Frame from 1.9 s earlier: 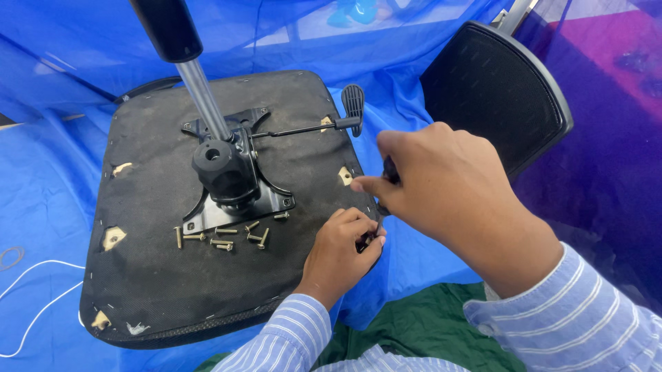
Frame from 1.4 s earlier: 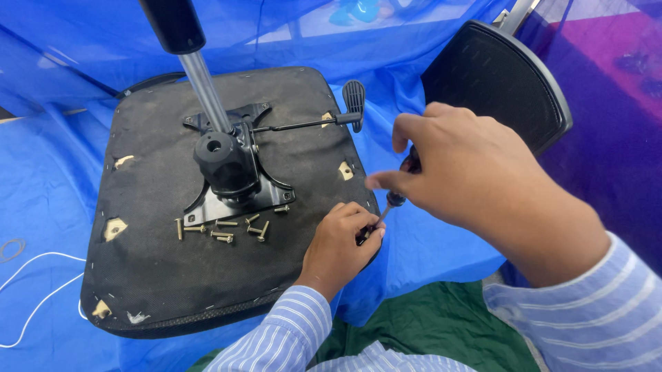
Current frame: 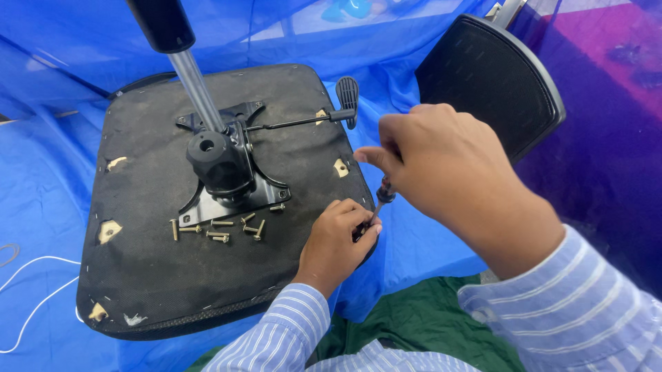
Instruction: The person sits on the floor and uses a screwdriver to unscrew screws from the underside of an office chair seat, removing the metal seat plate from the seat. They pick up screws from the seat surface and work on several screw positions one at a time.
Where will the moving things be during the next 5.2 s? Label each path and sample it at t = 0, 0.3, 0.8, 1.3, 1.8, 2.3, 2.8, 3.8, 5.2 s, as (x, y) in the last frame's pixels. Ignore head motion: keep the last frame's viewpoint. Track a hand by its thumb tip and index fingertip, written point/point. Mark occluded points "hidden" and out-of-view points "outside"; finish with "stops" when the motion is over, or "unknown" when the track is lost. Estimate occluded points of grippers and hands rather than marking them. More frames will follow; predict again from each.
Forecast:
right hand: (371, 158)/(402, 163) (386, 176)/(411, 164) (375, 180)/(404, 161) (371, 190)/(370, 163) (375, 170)/(401, 163) (372, 169)/(405, 146) (388, 177)/(383, 158) (375, 179)/(404, 163) (381, 187)/(384, 176)

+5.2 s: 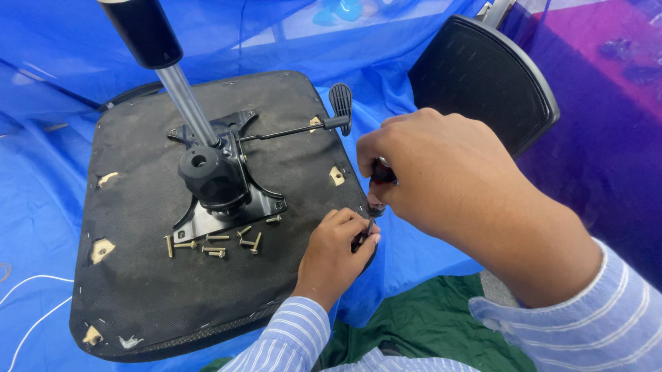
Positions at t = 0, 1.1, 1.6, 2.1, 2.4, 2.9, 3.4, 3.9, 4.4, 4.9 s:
right hand: (372, 197)/(375, 185) (355, 184)/(387, 153) (365, 183)/(371, 154) (363, 190)/(384, 183) (379, 204)/(378, 180) (374, 193)/(380, 173) (353, 175)/(398, 173) (363, 198)/(369, 156) (357, 187)/(368, 165) (359, 178)/(392, 175)

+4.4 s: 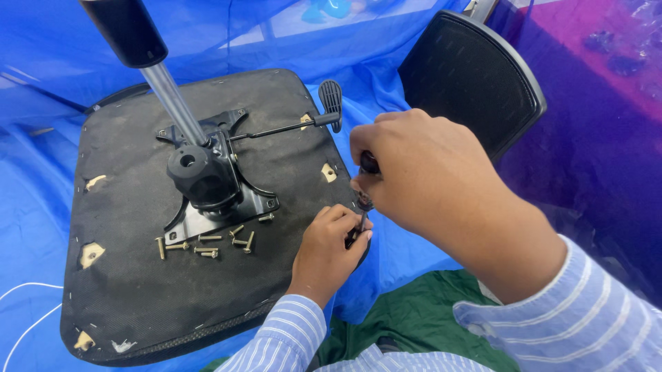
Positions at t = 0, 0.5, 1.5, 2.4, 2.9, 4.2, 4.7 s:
screwdriver with dark red and black handle: (365, 196) (366, 212) (375, 201) (369, 192) (368, 203) (375, 195) (380, 195)
right hand: (348, 183)/(358, 162) (349, 174)/(383, 171) (351, 186)/(368, 155) (359, 179)/(366, 157) (351, 176)/(380, 171) (376, 190)/(376, 179) (377, 186)/(387, 168)

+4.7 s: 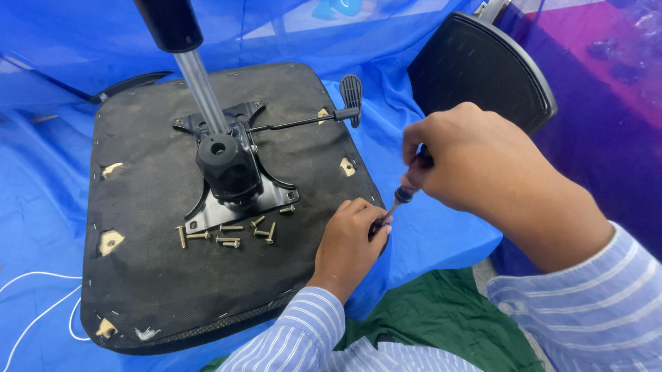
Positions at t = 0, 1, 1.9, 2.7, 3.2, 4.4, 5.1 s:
screwdriver with dark red and black handle: (407, 189) (393, 188) (401, 195) (393, 197) (395, 197) stops
right hand: (404, 181)/(415, 164) (373, 157)/(411, 159) (392, 183)/(410, 167) (369, 191)/(395, 155) (368, 174)/(404, 168) (394, 196)/(394, 174) (385, 170)/(422, 174)

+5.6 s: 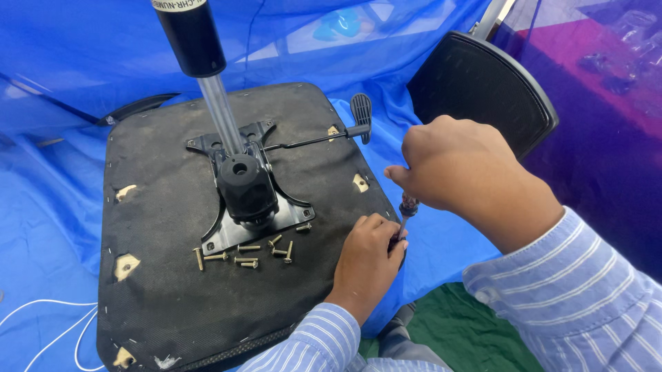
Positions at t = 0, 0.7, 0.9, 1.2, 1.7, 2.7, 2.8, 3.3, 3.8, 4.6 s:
right hand: (390, 177)/(424, 174) (397, 200)/(420, 176) (424, 192)/(414, 183) (403, 176)/(436, 190) (413, 193)/(445, 198) (402, 180)/(436, 188) (393, 187)/(424, 183) (391, 186)/(427, 176) (393, 187)/(415, 162) (400, 170)/(435, 165)

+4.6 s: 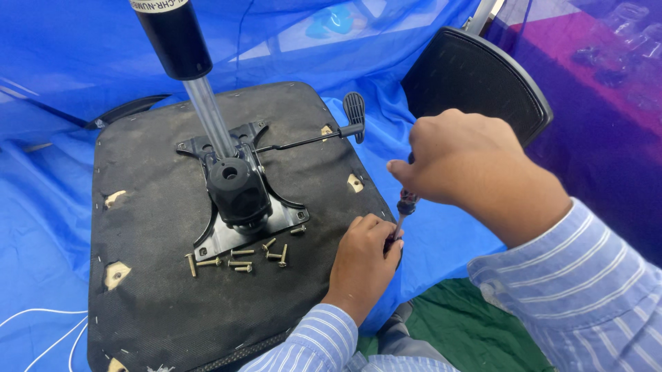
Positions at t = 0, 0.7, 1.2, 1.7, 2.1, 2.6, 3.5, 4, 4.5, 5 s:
screwdriver with dark red and black handle: (408, 199) (417, 209) (412, 201) (413, 200) (415, 201) (415, 200) (409, 200) (418, 203) (415, 205) (421, 205)
right hand: (394, 171)/(429, 165) (410, 212)/(413, 179) (401, 185)/(435, 190) (396, 183)/(437, 194) (402, 177)/(440, 186) (405, 181)/(437, 183) (410, 191)/(407, 175) (413, 205)/(413, 191) (410, 195)/(427, 189) (428, 204)/(416, 191)

